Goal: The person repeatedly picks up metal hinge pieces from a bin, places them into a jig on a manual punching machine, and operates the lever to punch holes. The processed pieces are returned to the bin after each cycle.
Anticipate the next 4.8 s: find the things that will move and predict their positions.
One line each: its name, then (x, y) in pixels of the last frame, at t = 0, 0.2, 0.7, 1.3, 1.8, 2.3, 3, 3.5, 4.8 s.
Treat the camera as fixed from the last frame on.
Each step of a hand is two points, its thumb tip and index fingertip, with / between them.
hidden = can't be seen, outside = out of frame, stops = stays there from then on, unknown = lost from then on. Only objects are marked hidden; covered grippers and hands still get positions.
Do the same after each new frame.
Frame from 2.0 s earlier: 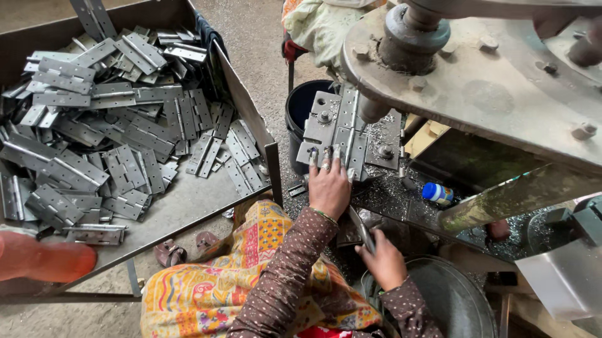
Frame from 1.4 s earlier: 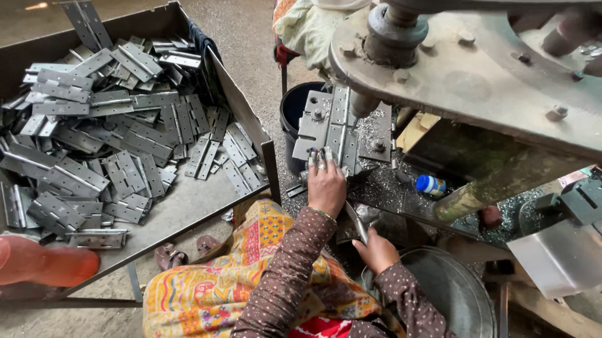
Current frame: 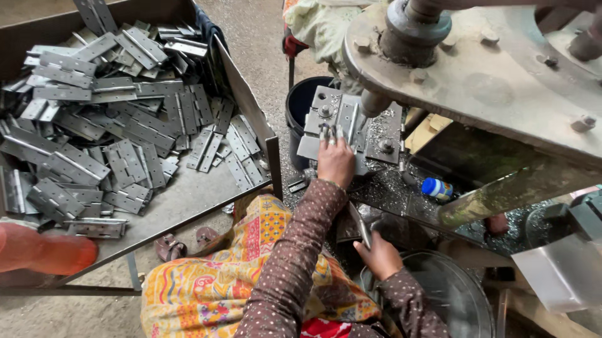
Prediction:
metal machine lever: (360, 226) (352, 237) (359, 234) (361, 221) (364, 228) (364, 223) (350, 237) (350, 236) (357, 237)
steel hinge with holes: (352, 122) (351, 124) (353, 114) (353, 131) (354, 164) (328, 143) (345, 145) (345, 134) (351, 114)
left hand: (344, 154)/(339, 149) (345, 149)/(342, 144) (344, 140)/(342, 140) (345, 164)/(340, 166) (359, 172)/(355, 168) (343, 167)/(322, 147) (341, 172)/(335, 161) (342, 152)/(339, 142) (344, 137)/(342, 140)
right hand: (357, 248)/(369, 246) (350, 249)/(360, 248) (354, 248)/(368, 246) (367, 232)/(380, 226) (372, 232)/(383, 224) (371, 234)/(381, 226) (345, 251)/(358, 247) (348, 245)/(359, 242) (350, 249)/(361, 249)

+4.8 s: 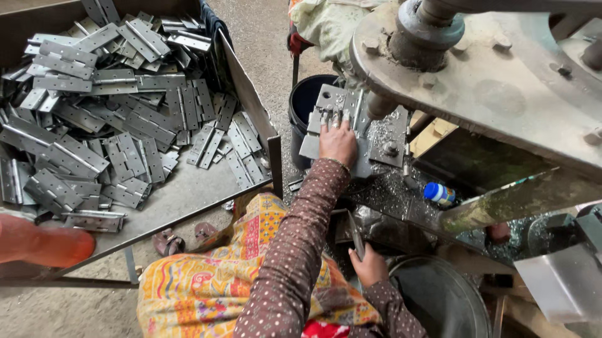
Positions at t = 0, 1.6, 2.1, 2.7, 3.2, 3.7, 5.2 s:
metal machine lever: (357, 238) (394, 210) (366, 219) (361, 227) (361, 225) (355, 238) (360, 238)
steel hinge with holes: (123, 157) (126, 158) (157, 158) (341, 162) (354, 146) (349, 148) (356, 115)
left hand: (348, 136)/(346, 140) (156, 163)/(135, 161) (175, 158)/(163, 158) (347, 182)/(351, 165) (348, 171)/(345, 161) (344, 172)/(342, 164) (350, 140)/(348, 139)
right hand: (349, 249)/(360, 250) (380, 224)/(392, 217) (357, 234)/(368, 228) (356, 245)/(371, 239) (357, 245)/(373, 241) (351, 252)/(364, 246) (353, 251)/(369, 244)

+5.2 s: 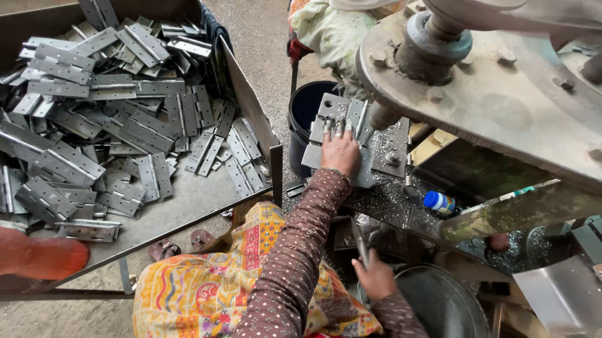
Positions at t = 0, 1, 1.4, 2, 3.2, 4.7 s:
metal machine lever: (360, 244) (369, 247) (370, 249) (372, 237) (353, 241) (352, 242)
steel hinge with holes: (359, 122) (352, 180) (351, 175) (360, 172) (352, 151) (357, 117)
left hand: (350, 145)/(348, 143) (355, 213)/(339, 178) (349, 232)/(345, 203) (355, 181)/(346, 171) (342, 176)/(339, 165) (352, 142)/(347, 141)
right hand: (353, 258)/(369, 251) (358, 256)/(378, 227) (386, 254)/(392, 222) (377, 248)/(384, 238) (350, 275)/(366, 249) (346, 282)/(365, 253)

